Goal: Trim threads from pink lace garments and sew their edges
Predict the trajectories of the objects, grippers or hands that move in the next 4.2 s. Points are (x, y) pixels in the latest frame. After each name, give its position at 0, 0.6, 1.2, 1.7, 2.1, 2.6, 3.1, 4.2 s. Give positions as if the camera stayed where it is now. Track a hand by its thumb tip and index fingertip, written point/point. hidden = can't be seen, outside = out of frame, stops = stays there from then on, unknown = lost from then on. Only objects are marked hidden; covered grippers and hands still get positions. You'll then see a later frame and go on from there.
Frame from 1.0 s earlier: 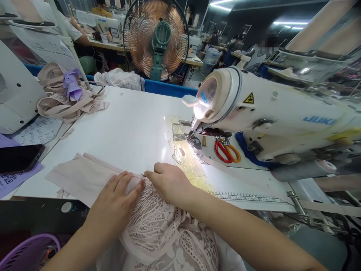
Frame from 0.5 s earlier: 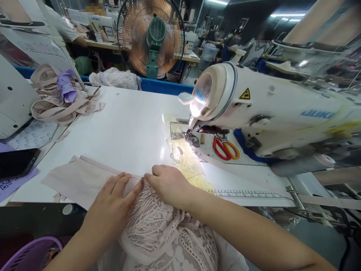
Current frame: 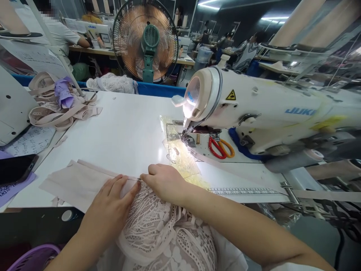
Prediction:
pink lace bra: (144, 218) (146, 216) (136, 204) (135, 200) (136, 197) (135, 195) (135, 196) (134, 199)
small dark metal tool: hidden (157, 174) (156, 190) (144, 171) (153, 174) (152, 172) (160, 171) (164, 175)
left hand: (125, 197)/(138, 183) (125, 194)/(136, 182) (144, 191)/(145, 177) (146, 193)/(150, 178) (146, 192)/(149, 178) (147, 192)/(150, 178) (152, 193)/(152, 179) (158, 202)/(161, 182)
right hand: (153, 182)/(147, 182) (163, 177)/(160, 180) (158, 190)/(154, 191) (149, 175)/(148, 176) (163, 180)/(159, 181) (159, 178)/(156, 178) (165, 176)/(158, 173) (168, 179)/(164, 180)

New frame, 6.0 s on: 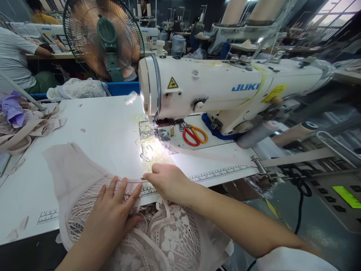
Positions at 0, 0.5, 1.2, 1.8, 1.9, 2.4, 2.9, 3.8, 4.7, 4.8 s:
pink lace bra: (107, 209) (106, 209) (122, 207) (120, 212) (120, 214) (124, 214) (126, 204) (128, 194) (125, 193) (123, 193)
small dark metal tool: (143, 179) (178, 166) (221, 149) (217, 145) stops
left hand: (134, 211)/(140, 186) (133, 210)/(140, 185) (149, 208)/(155, 185) (153, 217)/(155, 192) (154, 218)/(155, 192) (153, 225)/(158, 201) (122, 187)/(127, 181) (126, 176)/(127, 163) (148, 189)/(148, 197) (146, 189)/(146, 199)
right hand: (153, 181)/(147, 180) (157, 182)/(154, 183) (213, 149)/(210, 146) (159, 187)/(155, 188) (159, 188)/(156, 188) (165, 153)/(164, 153) (136, 181)/(136, 180) (304, 259)/(303, 269) (186, 132)/(189, 128) (187, 131)/(190, 128)

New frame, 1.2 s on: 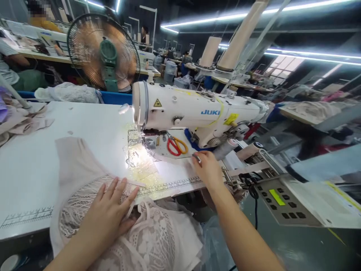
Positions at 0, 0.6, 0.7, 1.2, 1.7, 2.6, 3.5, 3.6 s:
pink lace bra: (102, 211) (99, 216) (99, 218) (103, 217) (107, 207) (109, 199) (107, 194) (106, 194)
left hand: (129, 213)/(138, 189) (132, 222)/(137, 196) (133, 223)/(137, 196) (132, 229)/(139, 205) (105, 189)/(111, 184) (109, 180)/(112, 168) (131, 192)/(130, 200) (128, 191)/(128, 201)
right hand: (190, 159)/(189, 156) (141, 191)/(138, 192) (141, 192)/(138, 192) (150, 159)/(149, 160) (119, 184)/(119, 184) (257, 256)/(256, 265) (170, 143)/(173, 139) (171, 142)/(174, 139)

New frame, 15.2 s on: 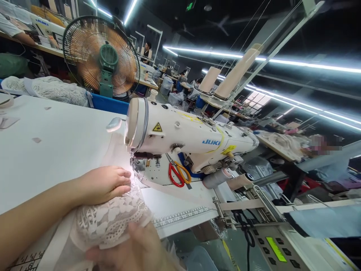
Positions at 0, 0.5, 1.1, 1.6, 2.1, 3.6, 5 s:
pink lace bra: (112, 217) (114, 213) (113, 202) (113, 195) (111, 194) (91, 211) (92, 194)
left hand: (128, 186)/(129, 188) (129, 186)/(130, 188) (129, 177)/(130, 182) (129, 174)/(129, 178) (126, 174)/(131, 171) unknown
right hand: (132, 223)/(116, 200) (135, 232)/(126, 196) (141, 215)/(119, 193) (134, 204)/(116, 188) (132, 202)/(117, 184) (140, 194)/(138, 191) (139, 176)/(137, 183)

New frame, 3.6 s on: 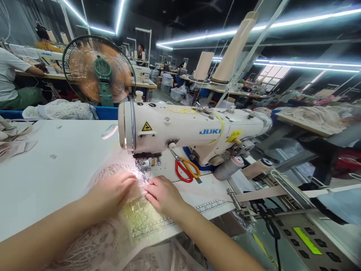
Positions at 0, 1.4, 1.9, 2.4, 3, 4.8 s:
pink lace bra: (104, 215) (104, 199) (104, 193) (101, 190) (101, 186) (100, 187)
red and orange scissors: (185, 168) (185, 168) (185, 168) (185, 168) (179, 161) (178, 168)
right hand: (148, 194)/(146, 191) (145, 177)/(145, 184) (144, 179)/(142, 183) (146, 180)/(140, 178) (172, 172)/(169, 173) (170, 159)/(172, 156)

